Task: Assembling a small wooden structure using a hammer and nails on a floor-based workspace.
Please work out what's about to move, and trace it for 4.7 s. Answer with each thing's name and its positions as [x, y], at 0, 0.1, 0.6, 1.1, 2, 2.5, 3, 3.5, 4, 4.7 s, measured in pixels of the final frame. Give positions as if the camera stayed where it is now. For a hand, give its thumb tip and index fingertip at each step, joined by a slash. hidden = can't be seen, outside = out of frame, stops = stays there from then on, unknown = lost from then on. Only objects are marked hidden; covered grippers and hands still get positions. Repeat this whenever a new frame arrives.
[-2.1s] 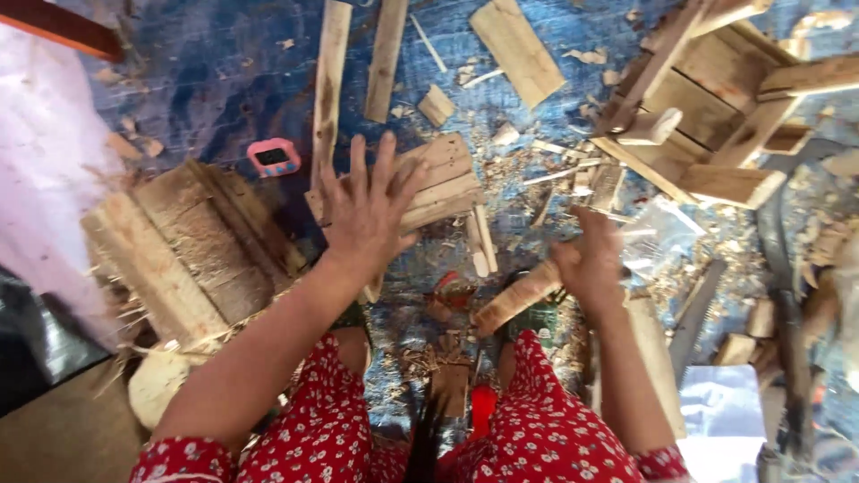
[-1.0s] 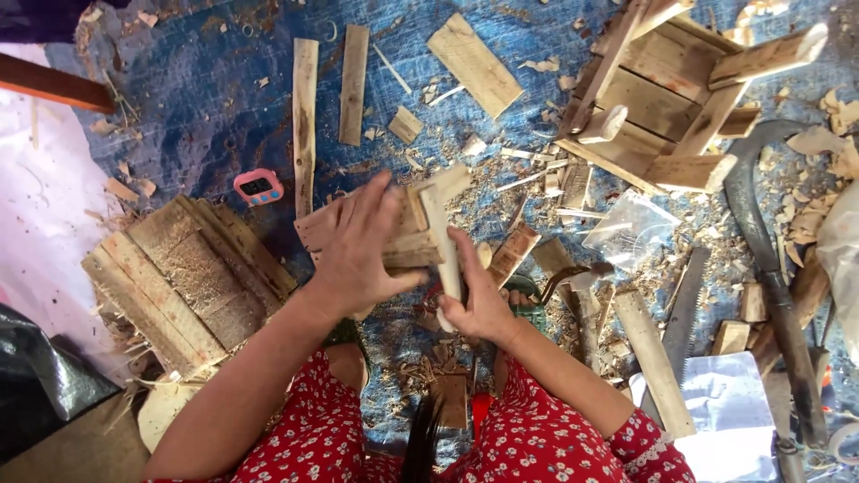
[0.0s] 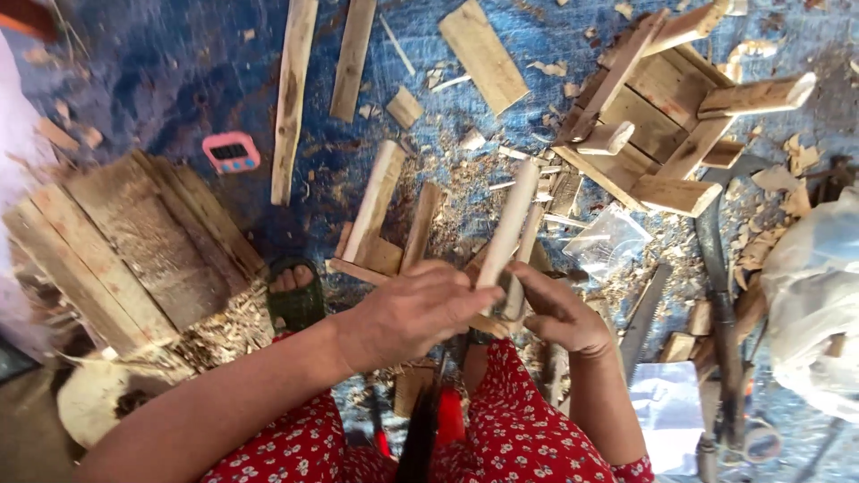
small partly built wooden stool: [436, 255] [442, 255] [456, 224] [451, 203] [451, 168] [446, 161] [440, 161] [428, 128] [443, 106] [481, 184]
claw hammer with wooden handle: [554, 365] [554, 365] [554, 365] [554, 365] [569, 315] [572, 333] [492, 266] [577, 336] [610, 361] [582, 323]
left hand: [469, 310]/[501, 289] [469, 309]/[507, 289] [441, 281]/[470, 229] [435, 275]/[457, 240] [468, 250]/[465, 215] [453, 244]/[454, 227] [453, 239]/[449, 228] [441, 225]/[433, 193] [393, 168]/[401, 162] [443, 252]/[437, 208]
right hand: [520, 329]/[504, 271] [528, 333]/[507, 283] [474, 295]/[449, 243] [436, 289]/[413, 276] [554, 325]/[582, 302] [528, 327]/[519, 288] [470, 269]/[488, 263] [556, 332]/[572, 301] [583, 360]/[596, 340] [555, 350]/[591, 304]

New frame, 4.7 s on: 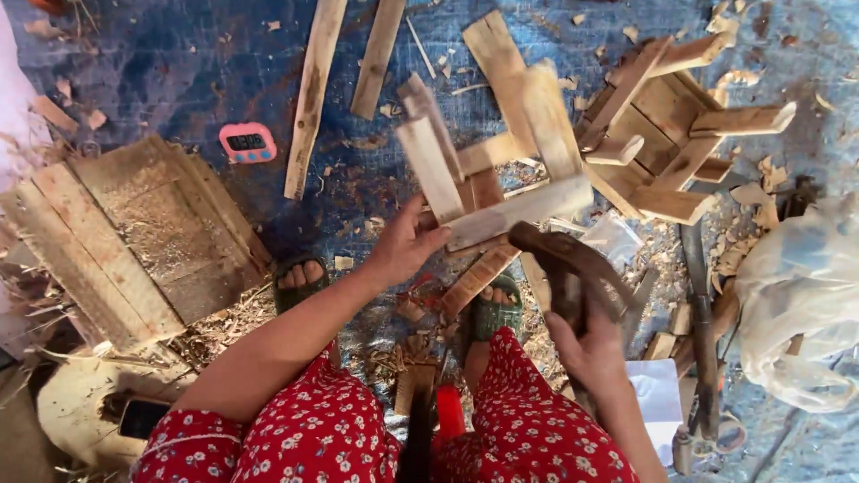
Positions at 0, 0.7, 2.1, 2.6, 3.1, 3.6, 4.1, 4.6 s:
small partly built wooden stool: [483, 168] [486, 151] [482, 150] [446, 231] [408, 202] [416, 209] [414, 216] [407, 217]
claw hammer with wooden handle: [570, 295] [561, 281] [606, 326] [558, 362] hidden hidden hidden hidden
left hand: [446, 229]/[439, 190] [489, 209]/[476, 199] [481, 208]/[470, 202] [389, 182]/[414, 192] [370, 141]/[333, 93] [416, 157]/[436, 98] [465, 127]/[482, 120] [457, 147]/[475, 82]
right hand: [545, 323]/[576, 282] [541, 297]/[568, 256] [571, 327]/[601, 327] [578, 261]/[606, 217] [463, 221]/[454, 195] [491, 286]/[482, 222] [472, 264]/[465, 240] [494, 251]/[491, 220]

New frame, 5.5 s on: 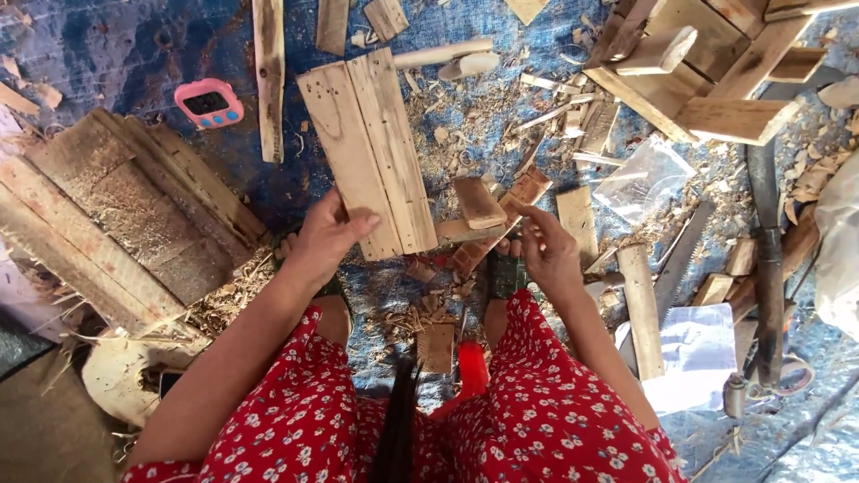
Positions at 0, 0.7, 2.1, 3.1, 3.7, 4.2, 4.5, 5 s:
small partly built wooden stool: [383, 154] [369, 155] [394, 145] [409, 131] [418, 128] [401, 136] [416, 131] [400, 151]
claw hammer with wooden handle: hidden hidden [669, 325] [534, 343] [543, 346] [516, 354] [510, 348] [558, 382]
left hand: [376, 222]/[371, 198] [374, 203]/[369, 190] [439, 240]/[456, 186] [443, 208]/[459, 169] [449, 211]/[463, 180] [445, 229]/[447, 219] [442, 226]/[461, 203] [456, 267]/[455, 183]
right hand: [528, 226]/[520, 206] [435, 225]/[436, 233] [668, 335]/[651, 301] [480, 274]/[505, 229] [492, 315]/[516, 247] [487, 349]/[506, 289] [481, 342]/[489, 268] [533, 362]/[495, 330]

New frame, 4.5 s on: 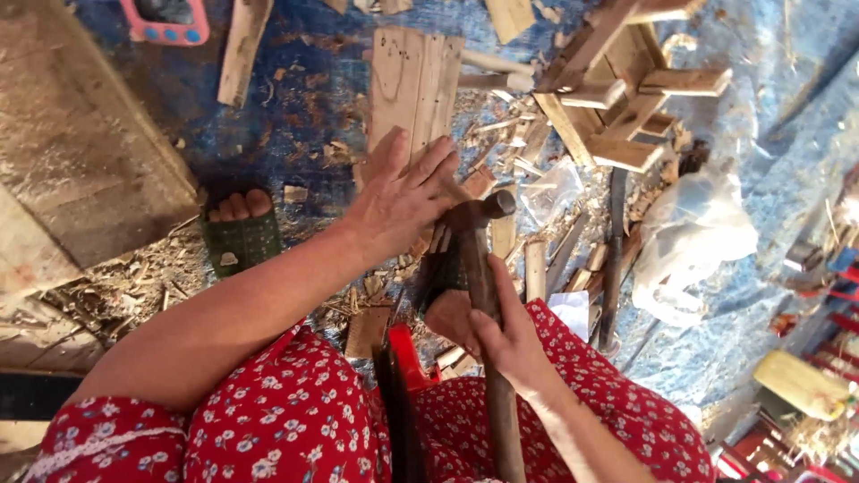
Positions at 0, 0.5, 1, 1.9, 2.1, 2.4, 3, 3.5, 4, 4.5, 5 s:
small partly built wooden stool: [419, 114] [417, 128] [410, 135] [426, 138] [429, 137] [427, 136] [427, 133] [429, 134] [431, 140] [432, 143] [432, 147]
claw hammer with wooden handle: [490, 329] [539, 359] [510, 386] [578, 328] [585, 275] [591, 223] [557, 360] [586, 248] [508, 405] [598, 303] [588, 324]
left hand: [424, 211]/[448, 193] [449, 250]/[459, 171] [415, 199]/[328, 141] [434, 180]/[385, 124] [438, 181]/[389, 125] [436, 178]/[388, 126] [435, 169]/[381, 124] [428, 175]/[390, 121] [428, 181]/[387, 125] [439, 185]/[393, 124] [429, 190]/[394, 131]
right hand: [472, 321]/[484, 253] [529, 336]/[490, 309] [489, 377]/[476, 342] [506, 312]/[519, 310] [523, 279]/[535, 276] [538, 251]/[551, 238] [502, 365]/[526, 364] [541, 271]/[559, 257] [469, 412]/[486, 424] [527, 312]/[546, 301] [533, 327]/[543, 323]

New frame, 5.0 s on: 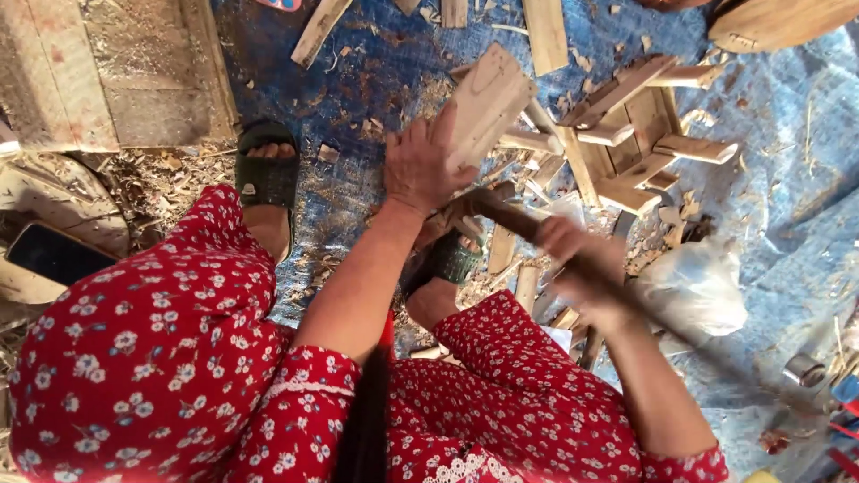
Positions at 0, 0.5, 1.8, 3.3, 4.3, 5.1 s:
small partly built wooden stool: [481, 123] [481, 128] [429, 109] [448, 127] [447, 121] [449, 138]
claw hammer with wooden handle: [591, 275] [494, 363] [506, 311] [547, 329] [729, 293] [603, 184]
left hand: [466, 165]/[455, 97] [476, 168]/[454, 99] [469, 157]/[414, 100] [465, 177]/[444, 113] [450, 173]/[443, 103] [444, 119]/[431, 98]
right hand: [541, 275]/[552, 268] [469, 365]/[460, 350] [480, 263]/[491, 232] [484, 301]/[509, 299] [823, 324]/[812, 296] [521, 210]/[520, 186]

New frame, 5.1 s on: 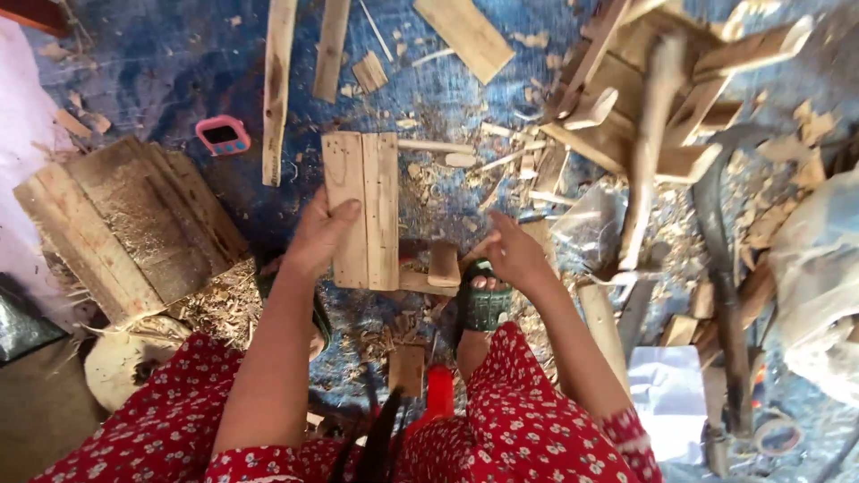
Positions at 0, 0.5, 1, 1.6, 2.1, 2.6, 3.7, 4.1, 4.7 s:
small partly built wooden stool: [378, 212] [377, 240] [369, 227] [372, 206] [383, 214] [379, 186] [389, 195] stops
long narrow wooden slat with dark knot: [278, 81] [278, 81] [278, 81] [278, 81] [278, 81] [278, 81] [259, 73] [412, 209] [395, 206]
left hand: [356, 203]/[347, 189] [353, 340]/[365, 353] [433, 305]/[405, 275] [308, 229]/[326, 226] [345, 237]/[290, 192] [336, 216]/[316, 167] [262, 162]/[234, 118] [351, 299]/[358, 291] [303, 207]/[301, 154]
right hand: [494, 240]/[491, 215] [457, 216]/[472, 164] [446, 187]/[451, 167] [449, 208]/[460, 167] [422, 252]/[462, 206] [432, 235]/[475, 200] [513, 282]/[513, 251] [392, 284]/[396, 225] [418, 229]/[402, 187]

